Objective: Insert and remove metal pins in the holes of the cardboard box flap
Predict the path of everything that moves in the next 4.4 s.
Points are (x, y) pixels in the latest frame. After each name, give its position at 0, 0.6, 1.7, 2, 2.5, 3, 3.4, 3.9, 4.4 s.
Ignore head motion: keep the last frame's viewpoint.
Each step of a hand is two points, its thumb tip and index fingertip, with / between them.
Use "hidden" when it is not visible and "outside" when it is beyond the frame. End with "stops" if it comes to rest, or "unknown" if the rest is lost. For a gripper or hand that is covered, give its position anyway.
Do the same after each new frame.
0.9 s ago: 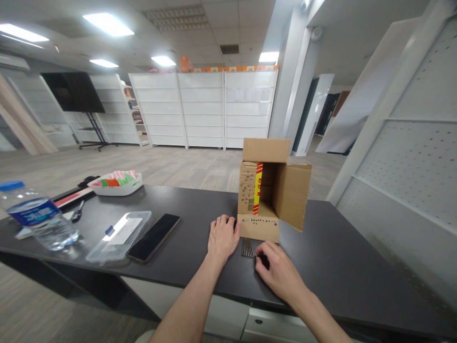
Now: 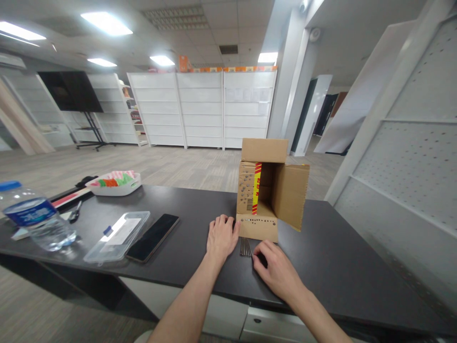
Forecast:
thin metal pin: hidden hidden (241, 221) (242, 221) (255, 244) (253, 249) stops
right hand: (258, 256)/(256, 260) (254, 229)/(252, 228) (244, 221)/(246, 219) (246, 221)/(245, 218) (260, 241)/(260, 243) (258, 254)/(256, 258) (258, 258)/(255, 261) (260, 260)/(255, 258) (259, 258)/(254, 257)

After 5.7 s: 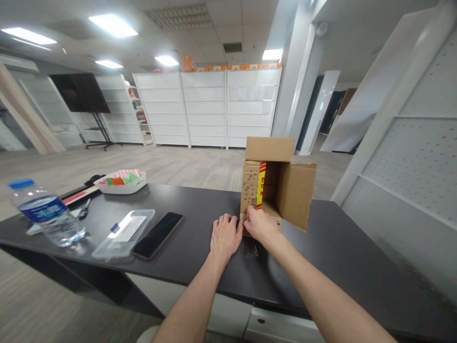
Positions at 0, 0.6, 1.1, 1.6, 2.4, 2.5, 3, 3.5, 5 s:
thin metal pin: (245, 221) (242, 221) (258, 246) stops
left hand: (241, 222)/(238, 223) (239, 224)/(237, 223) (242, 222)/(238, 222) (242, 222)/(238, 222) (242, 222)/(238, 222) (242, 222)/(238, 222) (242, 221)/(238, 222) (239, 222)/(238, 222) (243, 249)/(246, 248)
right hand: (247, 220)/(249, 216) (247, 219)/(246, 215) (264, 243)/(265, 244) (266, 261)/(265, 262) (266, 259)/(261, 258) (265, 257)/(260, 257) (268, 250)/(266, 252) (272, 239)/(271, 242) (270, 240)/(270, 241)

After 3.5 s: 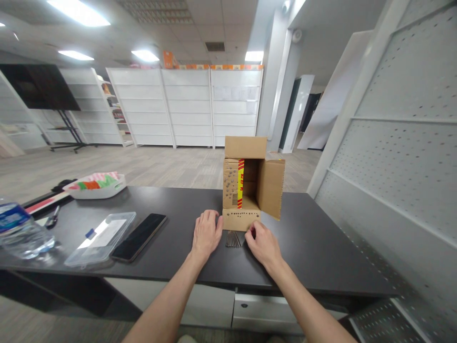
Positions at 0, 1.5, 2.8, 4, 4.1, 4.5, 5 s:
thin metal pin: (227, 239) (227, 239) (219, 231) (222, 213) (223, 213) (223, 213) (226, 215)
left hand: (221, 218)/(220, 217) (225, 242)/(228, 241) (213, 234)/(213, 236) (223, 212)/(225, 209) (225, 213)/(225, 210) (226, 213)/(226, 212) (228, 214)/(228, 213)

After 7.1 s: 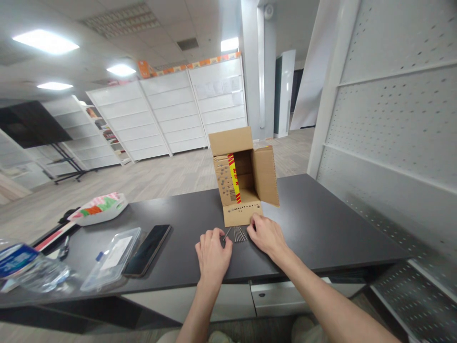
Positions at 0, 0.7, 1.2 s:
thin metal pin: (227, 232) (217, 228) (225, 209)
left hand: (225, 239)/(225, 238) (219, 229)/(220, 228) (227, 210)/(228, 208)

